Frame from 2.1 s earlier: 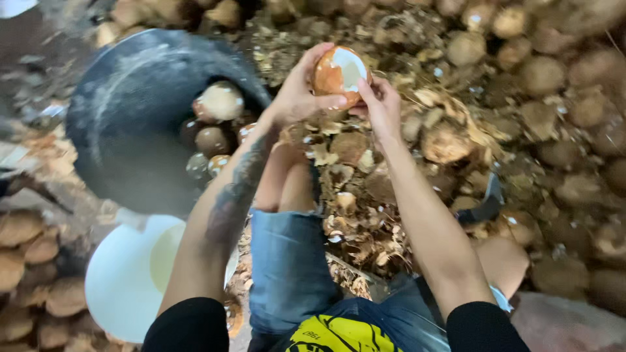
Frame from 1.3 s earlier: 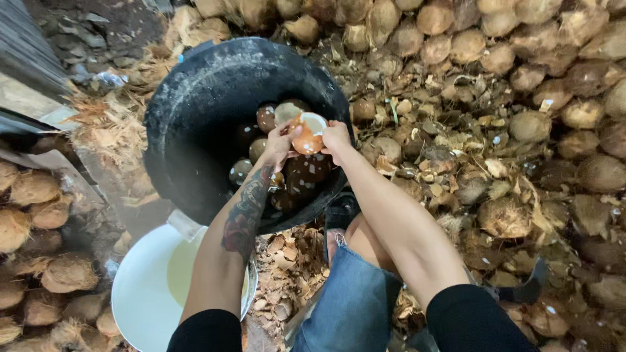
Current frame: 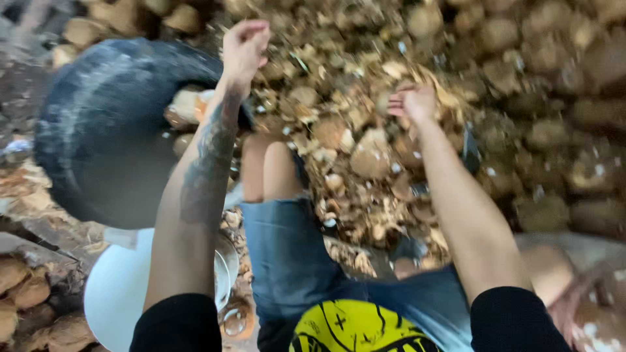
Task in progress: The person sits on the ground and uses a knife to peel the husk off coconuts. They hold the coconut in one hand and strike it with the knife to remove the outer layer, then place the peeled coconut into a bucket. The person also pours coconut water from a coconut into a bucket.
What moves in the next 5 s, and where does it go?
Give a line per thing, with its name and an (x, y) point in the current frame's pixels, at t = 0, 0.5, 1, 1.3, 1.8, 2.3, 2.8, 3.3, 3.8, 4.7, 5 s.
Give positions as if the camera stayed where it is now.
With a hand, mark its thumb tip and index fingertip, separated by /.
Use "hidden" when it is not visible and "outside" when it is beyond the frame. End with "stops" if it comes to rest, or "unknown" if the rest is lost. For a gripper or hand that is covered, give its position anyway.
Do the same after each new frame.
whole brown coconut: (372, 154) (372, 154) (370, 160) (366, 160) (391, 163) (379, 172) (382, 182) (391, 195) (392, 195) (407, 188) (406, 180)
left hand: (273, 36)/(274, 30) (368, 132)/(359, 132) (399, 156)/(344, 146) (386, 159)/(345, 146) (389, 142)/(384, 129) (354, 145)/(370, 147) (358, 162)/(377, 164) (388, 186)/(391, 172) (384, 177)/(394, 173) (406, 223)/(411, 164) (404, 214)/(411, 156)
right hand: (401, 106)/(394, 97) (440, 165)/(438, 167) (426, 173)/(432, 166) (431, 166)/(431, 161) (421, 157)/(417, 146) (416, 166)/(419, 169) (420, 167)/(417, 173) (406, 165)/(407, 168) (505, 158)/(475, 173) (454, 154)/(432, 176) (484, 165)/(451, 184)

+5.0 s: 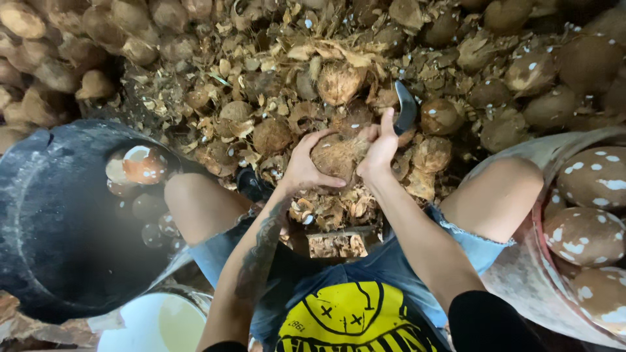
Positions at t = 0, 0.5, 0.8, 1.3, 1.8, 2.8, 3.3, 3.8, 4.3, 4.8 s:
whole brown coconut: (335, 159) (333, 151) (323, 155) (321, 170) (328, 176) (334, 185) (321, 167) (311, 154) (300, 145) (281, 140)
curved knife with black handle: (405, 116) (405, 116) (405, 116) (405, 116) (405, 116) (405, 116) (405, 116) (405, 116) (406, 117) (415, 106)
bunch of tan husk fibers: (369, 137) (393, 143) (424, 139) (337, 134) (359, 121) (437, 122) (401, 65) (329, 43) (345, 52) (345, 52)
left hand: (346, 192)/(333, 134) (332, 157)/(314, 132) (300, 151)/(316, 143) (295, 143)/(320, 145) (311, 147)/(326, 154) (314, 158)/(327, 157) (290, 154)/(306, 152) (282, 145)/(303, 143) (264, 140)/(290, 133) (250, 131)/(277, 126)
right hand: (399, 115)/(377, 146) (451, 109)/(415, 141) (427, 114)/(417, 135) (327, 144)/(331, 126) (351, 124)/(337, 152) (494, 102)/(489, 93) (427, 38)/(428, 63) (366, 0)/(363, 24) (386, 132)/(412, 138) (393, 130)/(404, 125)

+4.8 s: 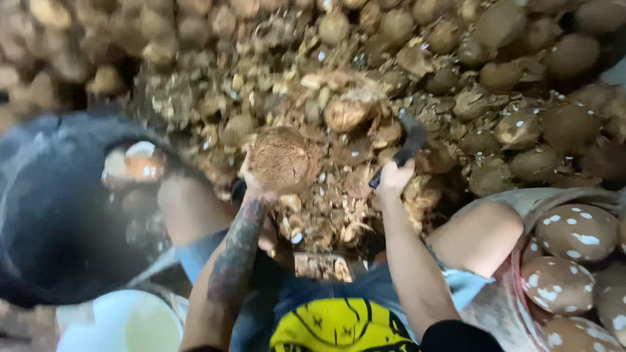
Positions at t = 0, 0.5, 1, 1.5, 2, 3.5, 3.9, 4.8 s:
whole brown coconut: (284, 160) (293, 184) (299, 188) (297, 191) (299, 189) (294, 183) (295, 184) (291, 180)
curved knife with black handle: (411, 146) (358, 184) (332, 210) (323, 211) (325, 226) (368, 234) (387, 284) (319, 195)
left hand: (257, 148)/(282, 147) (266, 170)/(287, 167) (278, 174)/(293, 170) (282, 176)/(295, 174) (280, 170)/(294, 168) (270, 171)/(291, 169) stops
right hand: (389, 165)/(399, 161) (333, 228)/(339, 228) (329, 262)/(333, 271) (327, 256)/(334, 266) (313, 272)/(318, 281) (337, 267)/(344, 271) (336, 270)/(333, 273) (332, 243)/(333, 260)

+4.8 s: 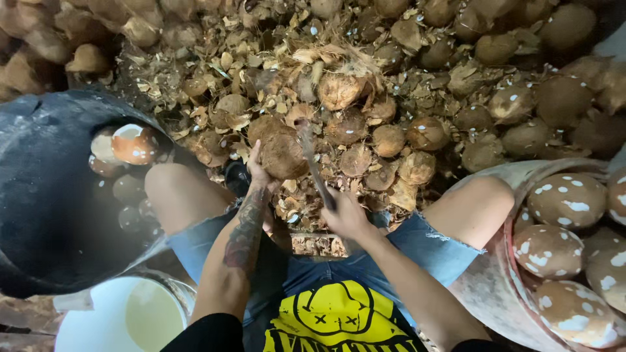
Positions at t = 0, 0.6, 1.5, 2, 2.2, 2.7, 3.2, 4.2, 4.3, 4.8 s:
curved knife with black handle: (314, 166) (388, 145) (334, 183) (324, 176) (351, 211) (369, 146) (336, 202) (450, 238) (344, 203) (439, 222)
left hand: (259, 143)/(281, 141) (255, 139)/(281, 137) (262, 142)/(284, 140) (269, 145)/(288, 144) (269, 144)/(288, 145) (257, 138)/(275, 132) (248, 135)/(269, 137) (257, 144)/(275, 144) (252, 145)/(270, 141) (268, 147)/(281, 149)
right hand: (327, 216)/(328, 233) (334, 231)/(341, 231) (330, 249)/(328, 253) (329, 228)/(333, 235) (330, 222)/(332, 221) (348, 212)/(350, 223) (326, 228)/(330, 228) (361, 223)/(360, 225) (360, 225)/(356, 221) (338, 213)/(341, 215)

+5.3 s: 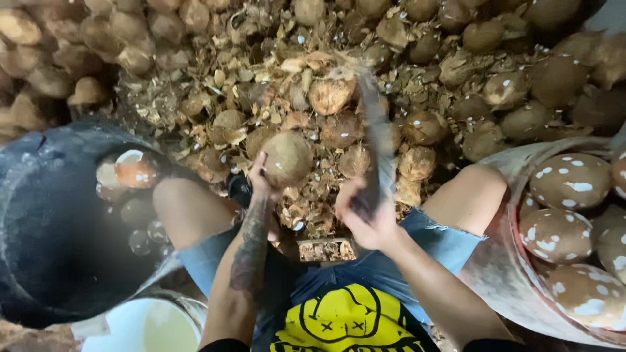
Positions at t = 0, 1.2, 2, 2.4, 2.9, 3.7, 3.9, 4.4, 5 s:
curved knife with black handle: (379, 147) (347, 200) (347, 205) (315, 169) (381, 239) (344, 208) (355, 158) (321, 178) (317, 176)
left hand: (261, 148)/(279, 145) (265, 154)/(282, 153) (258, 152)/(283, 149) (261, 152)/(280, 145) (253, 156)/(273, 149) (247, 146)/(273, 143) (252, 151)/(272, 142) (262, 153)/(281, 147) (259, 156)/(280, 148)
right hand: (336, 211)/(338, 221) (342, 210)/(342, 211) (343, 224)/(350, 237) (330, 212)/(334, 219) (337, 217)/(340, 219) (338, 230)/(341, 234) (332, 217)/(334, 221) (328, 227)/(334, 236) (331, 224)/(334, 223)

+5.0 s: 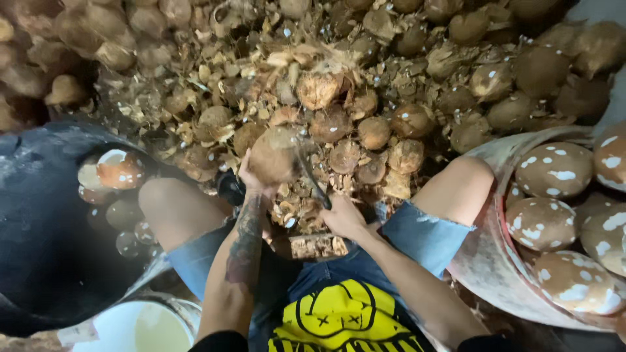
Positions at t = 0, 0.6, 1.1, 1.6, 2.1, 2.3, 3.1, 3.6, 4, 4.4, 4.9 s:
whole brown coconut: (276, 155) (274, 156) (277, 159) (288, 164) (274, 152) (276, 166) (277, 166) (280, 170) (286, 168) (280, 162) (286, 169)
curved knife with black handle: (308, 171) (308, 166) (371, 242) (359, 136) (343, 182) (435, 206) (348, 159) (346, 185) (321, 177) (322, 169) (329, 174)
left hand: (248, 152)/(270, 144) (244, 150)/(268, 145) (245, 151)/(268, 144) (262, 150)/(282, 148) (235, 145)/(262, 136) (249, 157)/(272, 154) (256, 147)/(275, 148) (269, 154)/(275, 146) (268, 159)/(286, 158) (258, 153)/(274, 148) (262, 157)/(281, 153)
right hand: (323, 219)/(326, 218) (327, 218)/(330, 199) (331, 230)/(334, 220) (337, 206)/(340, 216) (337, 211)/(342, 230) (347, 214)/(350, 221) (342, 216)/(344, 227) (347, 218)/(354, 229) (334, 226)/(344, 230) (313, 225)/(315, 230) (344, 228)/(352, 239)

